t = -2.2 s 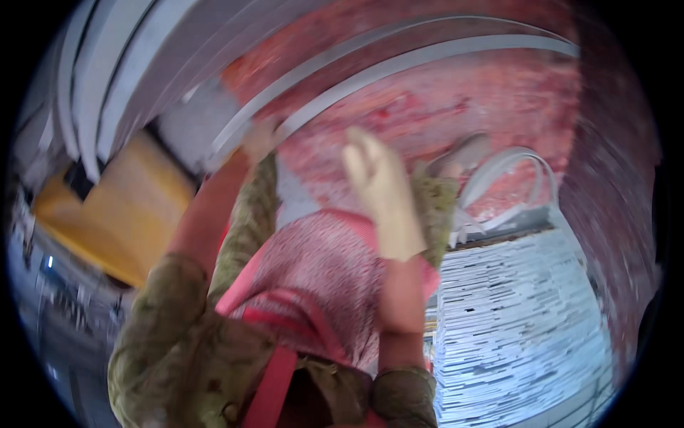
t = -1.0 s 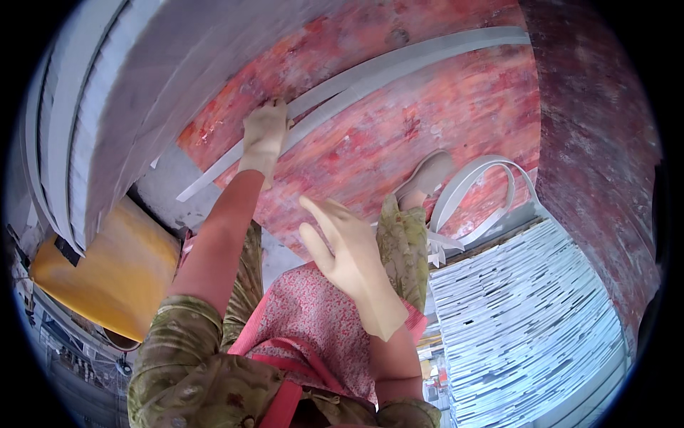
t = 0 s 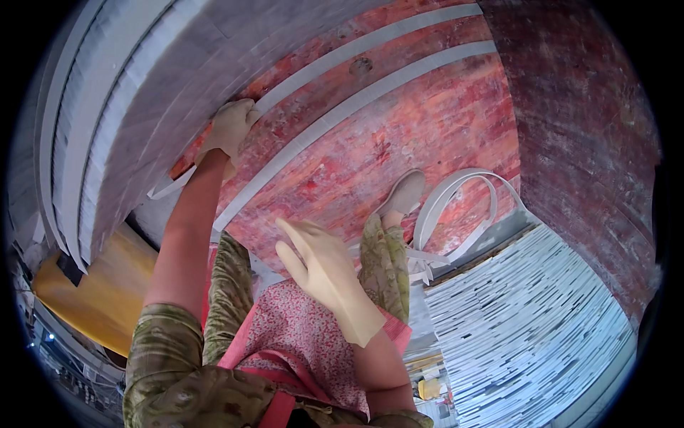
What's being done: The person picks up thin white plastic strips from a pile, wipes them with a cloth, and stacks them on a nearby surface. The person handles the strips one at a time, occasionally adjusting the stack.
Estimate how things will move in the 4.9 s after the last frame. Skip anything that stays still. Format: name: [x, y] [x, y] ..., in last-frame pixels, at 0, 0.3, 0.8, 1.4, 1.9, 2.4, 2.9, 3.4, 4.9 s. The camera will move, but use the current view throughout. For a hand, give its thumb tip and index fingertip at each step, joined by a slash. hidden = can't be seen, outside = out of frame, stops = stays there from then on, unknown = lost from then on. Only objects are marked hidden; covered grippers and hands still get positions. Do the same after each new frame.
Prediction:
long white plastic strip: [326, 63] [324, 63] [320, 61] [293, 74] [293, 74] [293, 74] [293, 74] [314, 69] [314, 64]
long white plastic strip: [344, 109] [344, 109] [344, 109] [318, 126] [305, 103] [328, 79] [321, 84] [333, 78] [333, 78]
left hand: [256, 109]/[249, 110] [255, 108]/[249, 110] [257, 106]/[252, 108] [280, 168]/[288, 143] [256, 148]/[266, 126] [258, 137]/[269, 115] [276, 136]/[274, 106] [308, 96]/[304, 73] [282, 120]/[301, 71]
right hand: [281, 246]/[285, 221] [275, 246]/[278, 221] [271, 248]/[273, 222] [288, 235]/[292, 213] [286, 238]/[290, 214] [281, 240]/[282, 213] [280, 240]/[282, 213] [304, 253]/[304, 222] [286, 239]/[288, 211]

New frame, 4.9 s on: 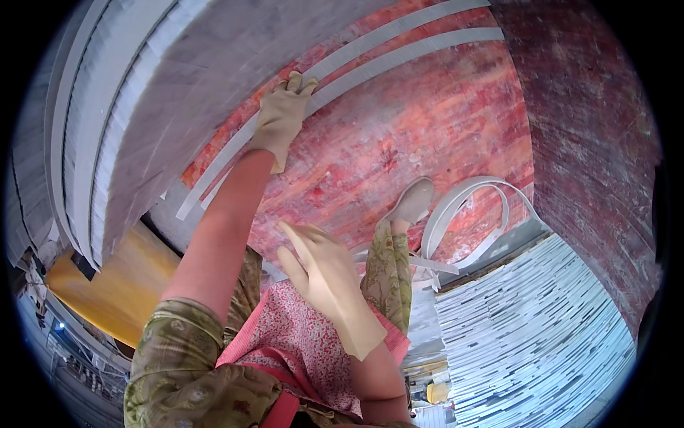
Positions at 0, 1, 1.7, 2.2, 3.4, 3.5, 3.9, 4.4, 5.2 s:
long white plastic strip: [321, 70] [304, 85] stops
long white plastic strip: [342, 83] [312, 103] [330, 93] [326, 97] [326, 99] [320, 106] [333, 100] [338, 100] [279, 132]
left hand: [291, 126]/[308, 76] [249, 181]/[237, 164] [246, 174]/[237, 170] [242, 175]/[240, 168] [220, 187]/[225, 183] [215, 188]/[221, 180] [232, 173]/[239, 164] [236, 172]/[241, 161] [221, 213]/[223, 205]
right hand: [285, 249]/[288, 221] [287, 241]/[292, 217] [271, 248]/[276, 223] [267, 251]/[272, 228] [267, 250]/[272, 227] [267, 250]/[272, 227] [265, 252]/[270, 227] [266, 251]/[270, 225] [269, 246]/[272, 224]

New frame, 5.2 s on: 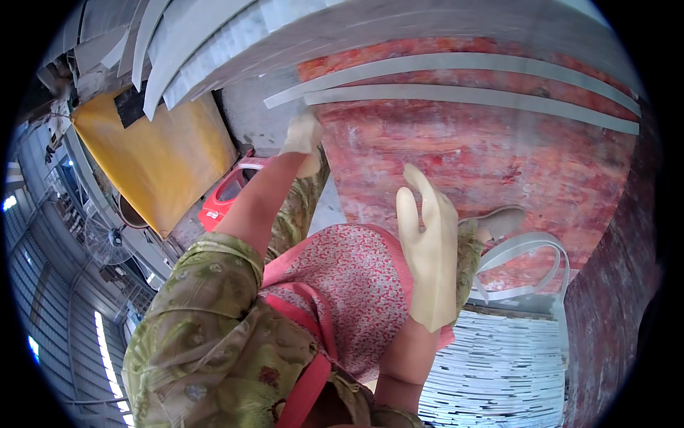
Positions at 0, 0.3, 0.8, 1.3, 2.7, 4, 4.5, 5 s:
long white plastic strip: [476, 95] [476, 95] [476, 95] [478, 97] [523, 99] stops
long white plastic strip: [515, 243] [515, 243] [515, 243] [515, 243] [515, 243] [515, 243] [516, 221] [545, 294]
left hand: [316, 121]/[320, 115] [298, 114]/[302, 107] [295, 112]/[300, 98] [299, 113]/[303, 102] [397, 174]/[390, 157] [424, 146]/[412, 128] [402, 133]/[391, 117] [411, 149]/[401, 133]
right hand: [404, 192]/[413, 170] [399, 193]/[408, 170] [398, 191]/[408, 168] [396, 190]/[406, 169] [498, 212]/[471, 200] [509, 272]/[509, 254] [487, 227]/[488, 226] [534, 304]/[535, 298]

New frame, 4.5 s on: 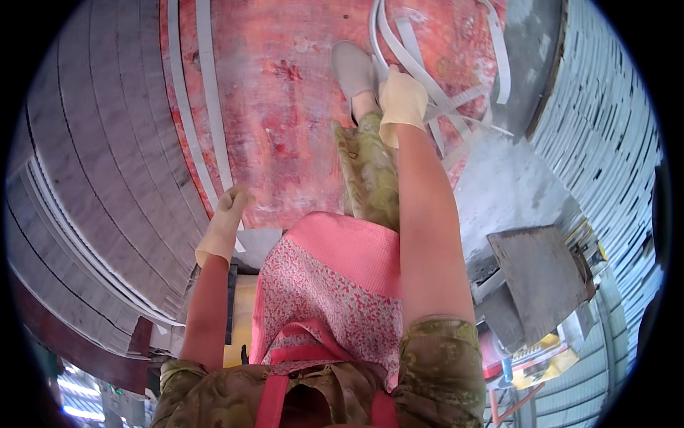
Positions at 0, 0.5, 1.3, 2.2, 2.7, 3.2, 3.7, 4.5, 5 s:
long white plastic strip: [385, 43] [446, 7] outside [229, 339] [207, 280] [198, 193] [190, 148] hidden hidden
left hand: [244, 192]/[244, 188] [235, 204]/[241, 195] [230, 368]/[176, 400] [233, 352]/[228, 334] [238, 328]/[236, 312] [236, 302]/[229, 288] [250, 289]/[237, 274] [257, 263]/[250, 254] [252, 236]/[248, 232]
right hand: [389, 84]/[394, 79] [455, 35]/[455, 30] unknown

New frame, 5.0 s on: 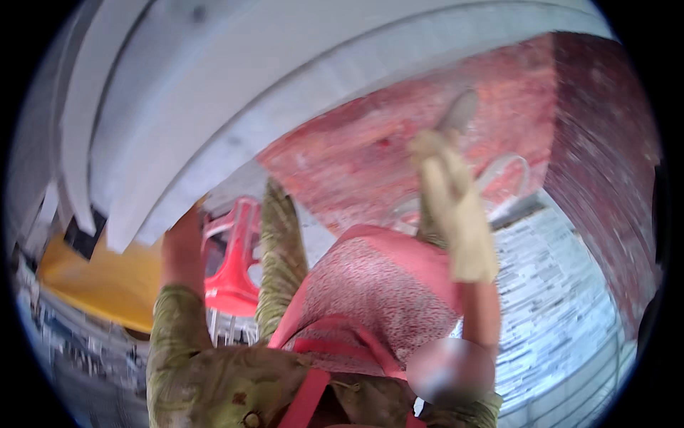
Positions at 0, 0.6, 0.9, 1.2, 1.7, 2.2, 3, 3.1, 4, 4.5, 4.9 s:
left hand: [201, 152]/[198, 144] [217, 135]/[209, 127] [209, 139]/[200, 132] [201, 156]/[193, 149] [211, 162]/[206, 151] [325, 152]/[328, 140] [175, 212]/[180, 213] [171, 217]/[175, 221] [173, 198]/[178, 196] [175, 196]/[181, 184] [180, 228]/[185, 223]
right hand: [425, 160]/[422, 137] [372, 180]/[368, 151] [364, 177]/[359, 156] [366, 166]/[359, 146] [357, 168]/[354, 150] [391, 134]/[371, 119] [442, 276]/[435, 263] [411, 271]/[405, 261] [408, 281]/[404, 268] [396, 281]/[392, 275] [415, 285]/[412, 271]

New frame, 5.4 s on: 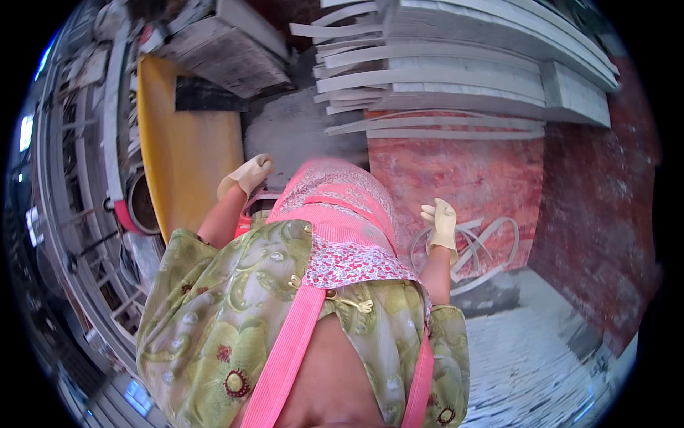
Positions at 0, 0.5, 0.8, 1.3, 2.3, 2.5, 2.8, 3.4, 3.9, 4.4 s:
long white plastic strip: [454, 134] [454, 134] [454, 134] [454, 134] [425, 142] [430, 145] [426, 144] [515, 196] [538, 295] [490, 271]
left hand: [270, 168]/[275, 169] [201, 209]/[203, 204] [170, 188]/[171, 183] [235, 118]/[242, 115] [232, 142]/[231, 146] [235, 144]/[234, 148] [238, 146]/[237, 149] [281, 112]/[289, 112] [360, 154]/[414, 120] [343, 190]/[341, 188]
right hand: [438, 203]/[434, 200] [403, 160]/[402, 160] [366, 131]/[366, 137] [384, 188]/[370, 192] [371, 143]/[360, 142] [374, 145]/[362, 141] [375, 148]/[369, 146] [515, 231]/[499, 222] unknown

